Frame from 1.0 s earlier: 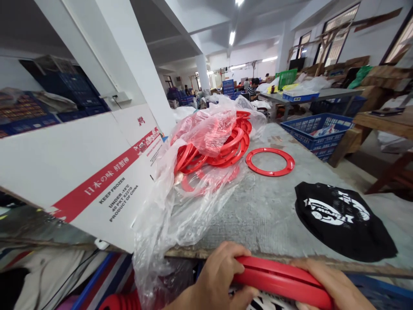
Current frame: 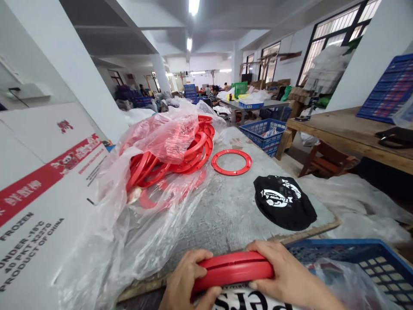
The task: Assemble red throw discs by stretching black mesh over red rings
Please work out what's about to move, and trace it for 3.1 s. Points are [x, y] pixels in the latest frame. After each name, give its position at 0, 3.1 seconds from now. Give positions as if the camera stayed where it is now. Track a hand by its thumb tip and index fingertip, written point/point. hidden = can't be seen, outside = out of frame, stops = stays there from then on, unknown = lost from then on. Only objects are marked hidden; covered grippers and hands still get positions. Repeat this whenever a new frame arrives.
red throw disc with black mesh: [231, 272] [252, 287]
left hand: [206, 280]/[203, 277] [237, 309]/[234, 306]
right hand: [248, 286]/[245, 260] outside/[266, 277]

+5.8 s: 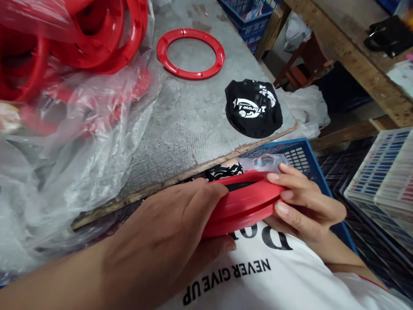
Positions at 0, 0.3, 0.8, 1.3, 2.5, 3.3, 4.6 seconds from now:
red throw disc with black mesh: [236, 205] [233, 204] [233, 201] [228, 195] [233, 166] [235, 167] [217, 167]
left hand: [228, 231]/[230, 207] [225, 230]/[225, 207] [225, 227]/[228, 207] [223, 211]/[221, 200] [217, 179]/[216, 158] [216, 177]/[210, 168] [202, 187]/[199, 171]
right hand: [268, 202]/[269, 213] [267, 200]/[267, 214] [266, 201]/[265, 204] [241, 220]/[236, 179] [265, 165]/[255, 153] [277, 160]/[259, 132] [274, 122]/[251, 124]

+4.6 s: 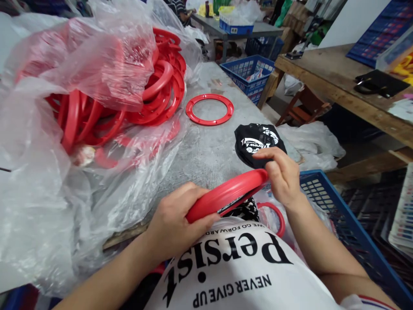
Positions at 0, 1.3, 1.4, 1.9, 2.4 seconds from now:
red throw disc with black mesh: [227, 196] [227, 195] [226, 195] [225, 195] [231, 176]
left hand: [216, 212]/[214, 199] [216, 209]/[211, 189] [206, 209]/[202, 194] [218, 197]/[211, 182] [203, 201]/[198, 194]
right hand: [265, 165]/[252, 164] [262, 151]/[256, 170] [273, 148]/[262, 168] [260, 154]/[254, 164] [273, 147]/[259, 154]

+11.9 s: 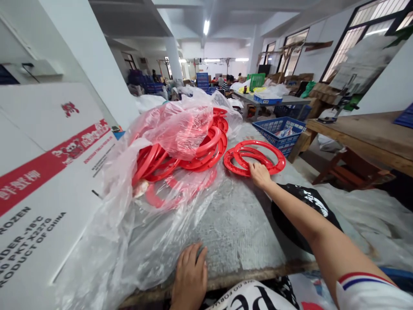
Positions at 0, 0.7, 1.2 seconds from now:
red plastic ring: [259, 157] [242, 181] [240, 228]
left hand: [198, 262]/[206, 248] [200, 262]/[207, 249] [202, 260]/[203, 240]
right hand: [253, 170]/[249, 163] [243, 210]/[240, 195] [245, 269]/[238, 250]

